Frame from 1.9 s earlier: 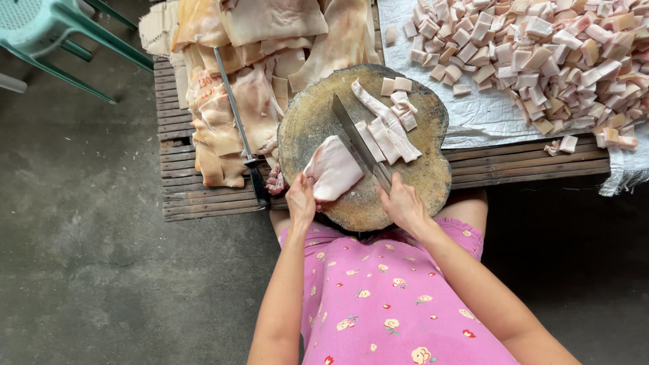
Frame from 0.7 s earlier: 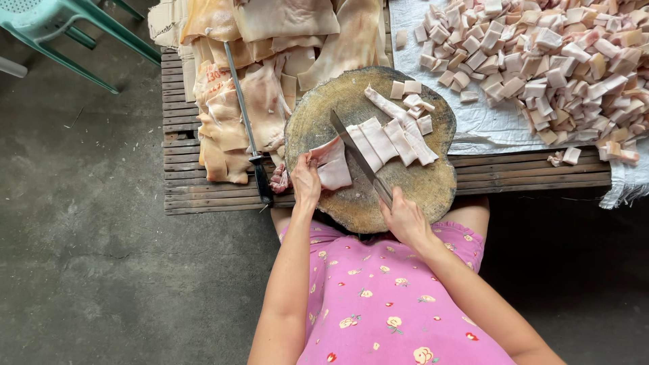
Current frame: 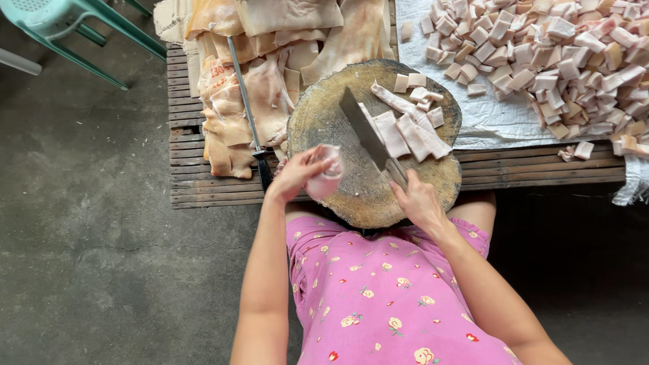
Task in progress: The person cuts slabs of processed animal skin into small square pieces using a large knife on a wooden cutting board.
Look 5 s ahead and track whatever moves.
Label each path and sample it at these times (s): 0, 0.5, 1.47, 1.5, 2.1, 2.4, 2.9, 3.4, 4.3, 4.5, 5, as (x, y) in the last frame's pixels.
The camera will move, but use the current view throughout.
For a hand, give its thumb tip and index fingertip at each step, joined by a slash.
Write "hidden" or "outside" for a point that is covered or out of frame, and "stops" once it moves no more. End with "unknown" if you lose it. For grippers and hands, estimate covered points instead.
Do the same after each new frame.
large cleaver knife: (370, 137) (381, 136) (341, 103) (344, 108) (331, 123) (331, 150) (326, 136) (381, 157) (436, 190) (416, 181) (382, 199)
pale pink skin slab: (324, 172) (350, 150) (343, 158) (339, 157) (333, 153) (331, 160) (325, 150) (319, 153) hidden hidden hidden
long narrow skin strip: (400, 104) (400, 104) (400, 104) (400, 104) (400, 104) (400, 104) (400, 104) (400, 104) (422, 110) (403, 121) (363, 165)
wide white skin strip: hidden hidden (369, 122) (369, 122) (369, 122) (369, 122) (369, 122) (369, 122) (369, 122) (353, 120) (346, 126)
rectangular pale skin strip: (391, 135) (391, 135) (391, 135) (391, 135) (391, 135) (391, 135) (391, 135) (391, 135) (405, 157) (345, 185) (345, 185)
left hand: (331, 163)/(334, 152) (334, 149)/(327, 144) (326, 152)/(326, 140) (322, 151)/(322, 139) (293, 151)/(283, 136) (323, 151)/(314, 141) (323, 149)/(315, 146) (317, 153)/(319, 148) (381, 154)/(370, 147) (345, 157)/(340, 153) (327, 148)/(314, 148)
right hand: (393, 182)/(405, 179) (399, 188)/(412, 188) (362, 152)/(376, 150) (364, 154)/(378, 153) (361, 189)/(368, 174) (360, 195)/(373, 187) (353, 181)/(367, 175) (409, 210)/(419, 202) (448, 237)/(461, 232) (441, 235)/(449, 225) (410, 245)/(419, 234)

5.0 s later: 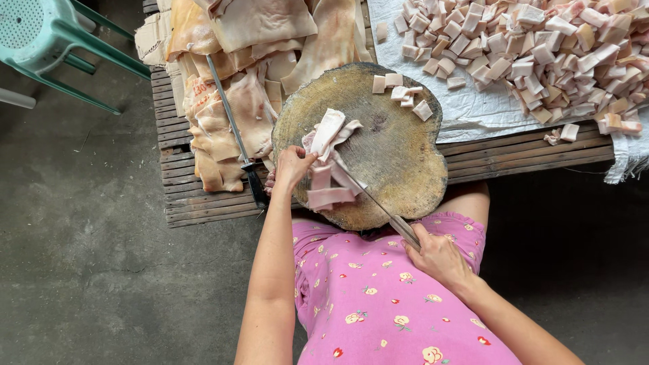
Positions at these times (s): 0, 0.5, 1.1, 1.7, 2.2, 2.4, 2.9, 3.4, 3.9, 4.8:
large cleaver knife: (373, 201) (411, 159) (403, 105) (402, 109) (387, 120) (411, 103) (448, 101) (451, 90) (427, 126) (430, 122)
wide white skin strip: (327, 133) (327, 133) (327, 133) (327, 133) (327, 133) (327, 133) (327, 133) (327, 133) (327, 130) (386, 108)
short pale skin strip: hidden (352, 131) (383, 145) (382, 143) (376, 144) (376, 144) hidden hidden hidden hidden
left hand: (316, 155)/(304, 155) (347, 129)/(345, 119) (373, 148)/(366, 145) (371, 146)/(370, 140) (371, 147)/(368, 138) (373, 149)/(367, 133) (412, 104)/(373, 75) (355, 86)/(361, 69) (328, 147)/(312, 141) (366, 121)/(365, 103)
right hand: (404, 244)/(413, 232) (428, 208)/(440, 200) (421, 171)/(433, 166) (420, 167)/(429, 160) (406, 171)/(415, 171) (420, 162)/(425, 163) (440, 155)/(446, 159) (446, 152)/(454, 154) (433, 179)/(446, 178) (436, 175)/(450, 171)

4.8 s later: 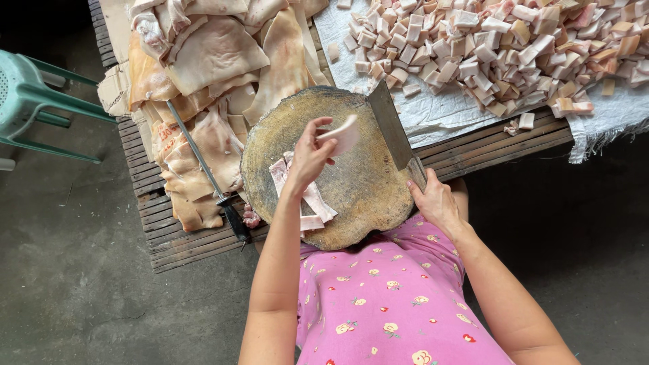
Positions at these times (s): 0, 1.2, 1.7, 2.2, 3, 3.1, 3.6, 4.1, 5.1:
large cleaver knife: (394, 132) (393, 131) (388, 134) (335, 175) (391, 101) (383, 87) (387, 79) (382, 99) (361, 120)
long narrow skin strip: (317, 202) (317, 202) (317, 202) (249, 161) (350, 148) (349, 149) (347, 149) (342, 150) (351, 141)
wide white skin strip: (340, 134) (304, 187) stops
tan and pink skin strip: hidden (290, 157) (276, 175) stops
left hand: (332, 142)/(328, 124) (287, 166)/(284, 160) (287, 176)/(287, 170) (258, 155)/(268, 154) (319, 168)/(313, 160) (315, 168)/(309, 155) (321, 164)/(319, 159) (320, 160)/(316, 157) (337, 147)/(332, 145)
right hand: (409, 182)/(423, 175) (409, 185)/(423, 176) (403, 188)/(416, 185) (366, 221)/(373, 214) (409, 171)/(421, 159) (402, 165)/(413, 157) (406, 145)/(418, 139) (400, 153)/(411, 155) (380, 165)/(396, 160)

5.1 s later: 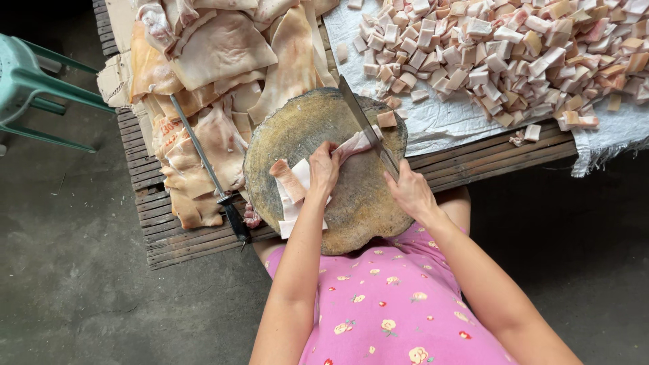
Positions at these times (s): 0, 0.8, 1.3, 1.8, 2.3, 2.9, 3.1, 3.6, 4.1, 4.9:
large cleaver knife: (365, 124) (365, 118) (351, 127) (366, 177) (398, 126) (368, 108) (360, 121) (366, 83) (365, 105) (376, 132)
wide white skin strip: (303, 174) (303, 174) (303, 174) (306, 193) (327, 187) (345, 158) (341, 160) (329, 157) (333, 155) (332, 162)
left hand: (339, 149)/(335, 147) (341, 148)/(340, 144) (340, 149)/(336, 146) (311, 180)/(299, 158) (324, 165)/(324, 160) (332, 161)/(326, 159) (333, 161)/(326, 156) (336, 152)/(333, 148) (336, 151)/(334, 145) (346, 154)/(343, 146)
right hand: (383, 169)/(398, 164) (387, 170)/(398, 170) (375, 173)/(386, 175) (399, 214)/(410, 205) (413, 177)/(423, 175) (392, 177)/(403, 165) (381, 181)/(392, 175) (386, 166)/(397, 160) (387, 170)/(399, 162) (392, 179)/(395, 183)

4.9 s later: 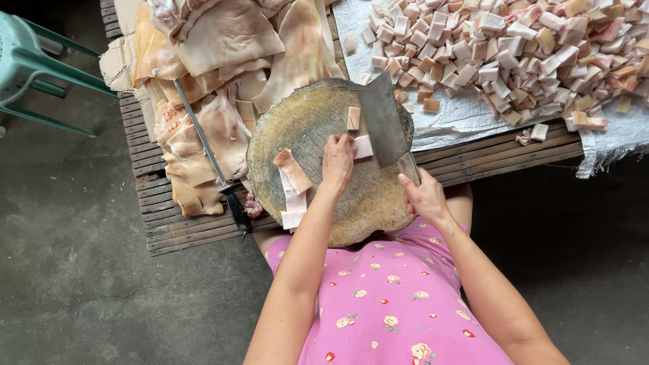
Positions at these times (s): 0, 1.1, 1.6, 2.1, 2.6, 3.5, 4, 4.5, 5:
large cleaver knife: (386, 127) (343, 107) (350, 98) (341, 123) (360, 125) (335, 113) (355, 139) (410, 100) (405, 121)
wide white skin strip: (360, 147) (352, 153) (351, 145) (346, 148) (352, 145) (349, 150) hidden hidden hidden
tan and pink skin strip: (292, 170) (292, 170) (292, 170) (292, 170) (292, 170) (292, 170) (297, 172) (302, 173) (367, 138)
left hand: (354, 149)/(351, 140) (341, 159)/(352, 147) (349, 158)/(341, 136) (346, 152)/(340, 143) (355, 154)/(344, 137) (355, 161)/(345, 140) (298, 144)/(297, 125) (296, 155)/(289, 149) (348, 150)/(357, 148)
right hand: (400, 175)/(403, 180) (369, 151)/(383, 145) (381, 162)/(393, 151) (369, 167)/(381, 162) (389, 179)/(401, 165) (360, 157)/(372, 148) (389, 186)/(398, 173) (423, 156)/(436, 154) (415, 173)/(426, 172)

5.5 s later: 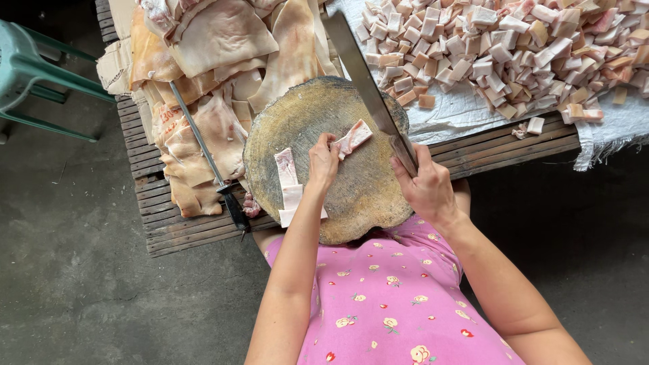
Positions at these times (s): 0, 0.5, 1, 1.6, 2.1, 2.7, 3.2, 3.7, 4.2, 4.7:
large cleaver knife: (367, 87) (378, 107) (365, 126) (346, 135) (368, 105) (386, 143) (382, 149) (414, 134) (406, 115) (388, 137)
tan and pink skin strip: (352, 139) (349, 137) (350, 138) (348, 143) (347, 145) (344, 154) (351, 155) (383, 100) hidden hidden
left hand: (338, 144)/(333, 137) (336, 144)/(336, 141) (339, 140)/(339, 138) (336, 142)/(333, 137) (342, 149)/(341, 147) (346, 164)/(342, 159) (337, 175)/(333, 149) (385, 115)/(371, 89) (291, 131)/(286, 117) (302, 153)/(296, 152)
right hand: (394, 163)/(405, 151) (398, 162)/(408, 161) (388, 175)/(400, 166) (370, 177)/(385, 172) (392, 172)/(403, 167) (405, 201)/(413, 195) (401, 201)/(409, 195) (421, 187)/(426, 189) (418, 174)/(427, 173) (404, 186)/(417, 183)

